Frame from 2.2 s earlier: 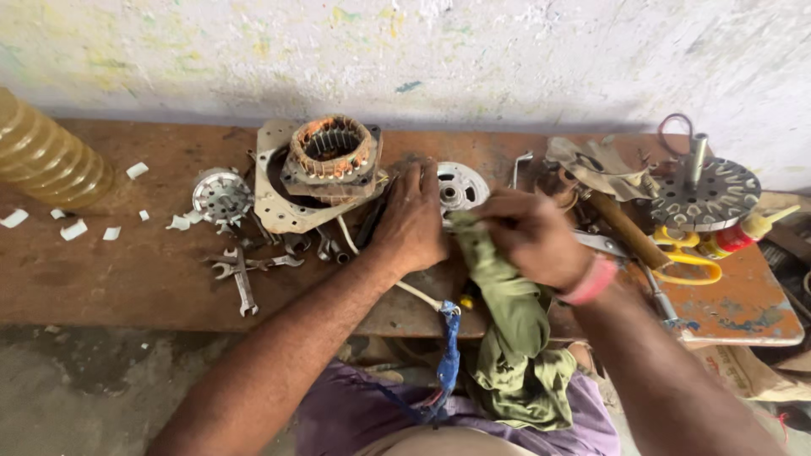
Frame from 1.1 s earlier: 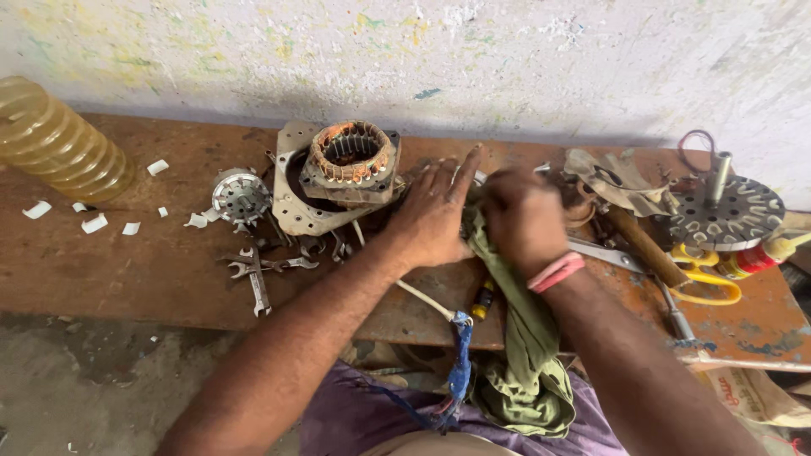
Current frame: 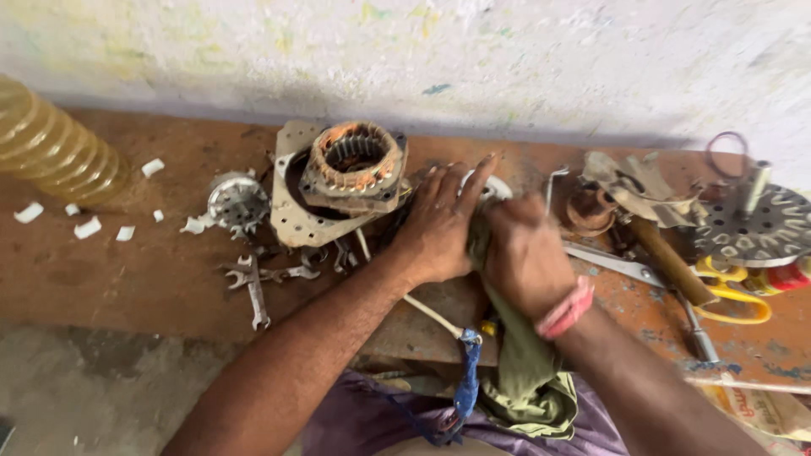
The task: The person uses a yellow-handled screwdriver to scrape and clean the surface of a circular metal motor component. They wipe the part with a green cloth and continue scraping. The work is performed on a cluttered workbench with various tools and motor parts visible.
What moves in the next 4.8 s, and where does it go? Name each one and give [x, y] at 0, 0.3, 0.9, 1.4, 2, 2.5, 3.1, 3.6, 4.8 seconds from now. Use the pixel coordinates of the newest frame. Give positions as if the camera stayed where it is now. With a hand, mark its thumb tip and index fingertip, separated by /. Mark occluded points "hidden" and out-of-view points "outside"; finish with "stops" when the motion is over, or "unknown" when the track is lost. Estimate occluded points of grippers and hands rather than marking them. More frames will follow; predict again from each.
green cloth: [525, 348] [568, 391] [532, 405] stops
yellow-handled screwdriver: [490, 319] [490, 319] [518, 252] [653, 340] [586, 273] [582, 270] [598, 273] [575, 280] [655, 245]
round silver motor end cover: [482, 196] [484, 213] [470, 216] [470, 216] [475, 209] stops
left hand: [472, 259]/[481, 162] [498, 255]/[495, 163] [510, 302]/[503, 266] [544, 321]/[528, 302] [492, 265]/[462, 158] [494, 266]/[465, 157] [491, 262]/[465, 157] [495, 265]/[469, 160] [497, 264]/[470, 162]
right hand: [491, 238]/[482, 225] [604, 357]/[577, 352] [575, 433]/[569, 419] [561, 252]/[560, 237] [493, 238]/[491, 229] [511, 258]/[495, 236] [513, 252]/[510, 242] [512, 250]/[514, 244] [540, 232]/[544, 229]

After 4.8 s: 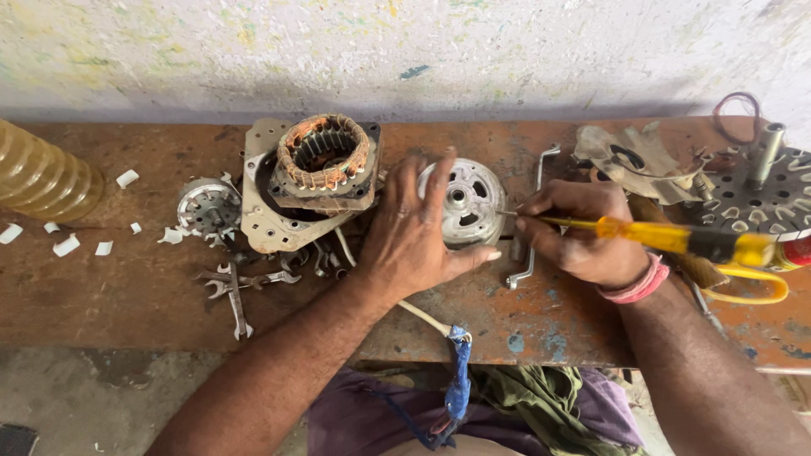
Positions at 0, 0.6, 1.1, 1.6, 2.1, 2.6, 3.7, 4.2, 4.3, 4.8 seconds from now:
yellow-handled screwdriver: [654, 236] [605, 224] [549, 138] [547, 174] [544, 169] [544, 172] [530, 150] stops
maroon sandpaper piece with green back: hidden hidden hidden hidden [163, 186] [164, 180] [516, 201] [498, 173] [489, 176] [477, 202]
left hand: [486, 259]/[448, 152] [475, 253]/[459, 154] [83, 185]/[35, 146] outside [45, 240]/[28, 228] [154, 203]/[140, 182] [488, 272]/[476, 151] [485, 251]/[458, 143] stops
right hand: [528, 224]/[533, 220] [522, 231]/[521, 235] [550, 198]/[567, 157] [550, 207]/[558, 177] [546, 206]/[556, 177] [547, 190]/[560, 187] [530, 191]/[526, 178] [484, 170]/[500, 164] [478, 184]/[498, 182] [474, 192]/[493, 190]

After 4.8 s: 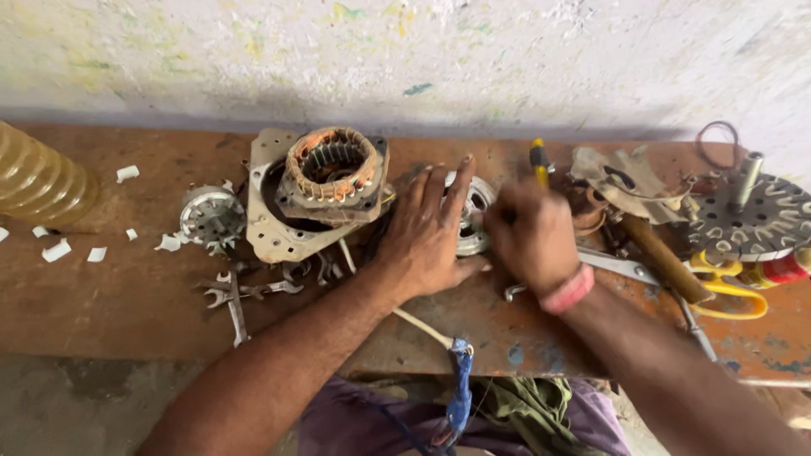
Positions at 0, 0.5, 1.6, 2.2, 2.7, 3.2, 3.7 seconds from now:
right hand: [476, 210]/[494, 209] [485, 215]/[502, 218] [478, 215]/[493, 219] [485, 193]/[500, 194] [482, 193]/[492, 195] [481, 224]/[497, 228] [479, 219]/[492, 220]

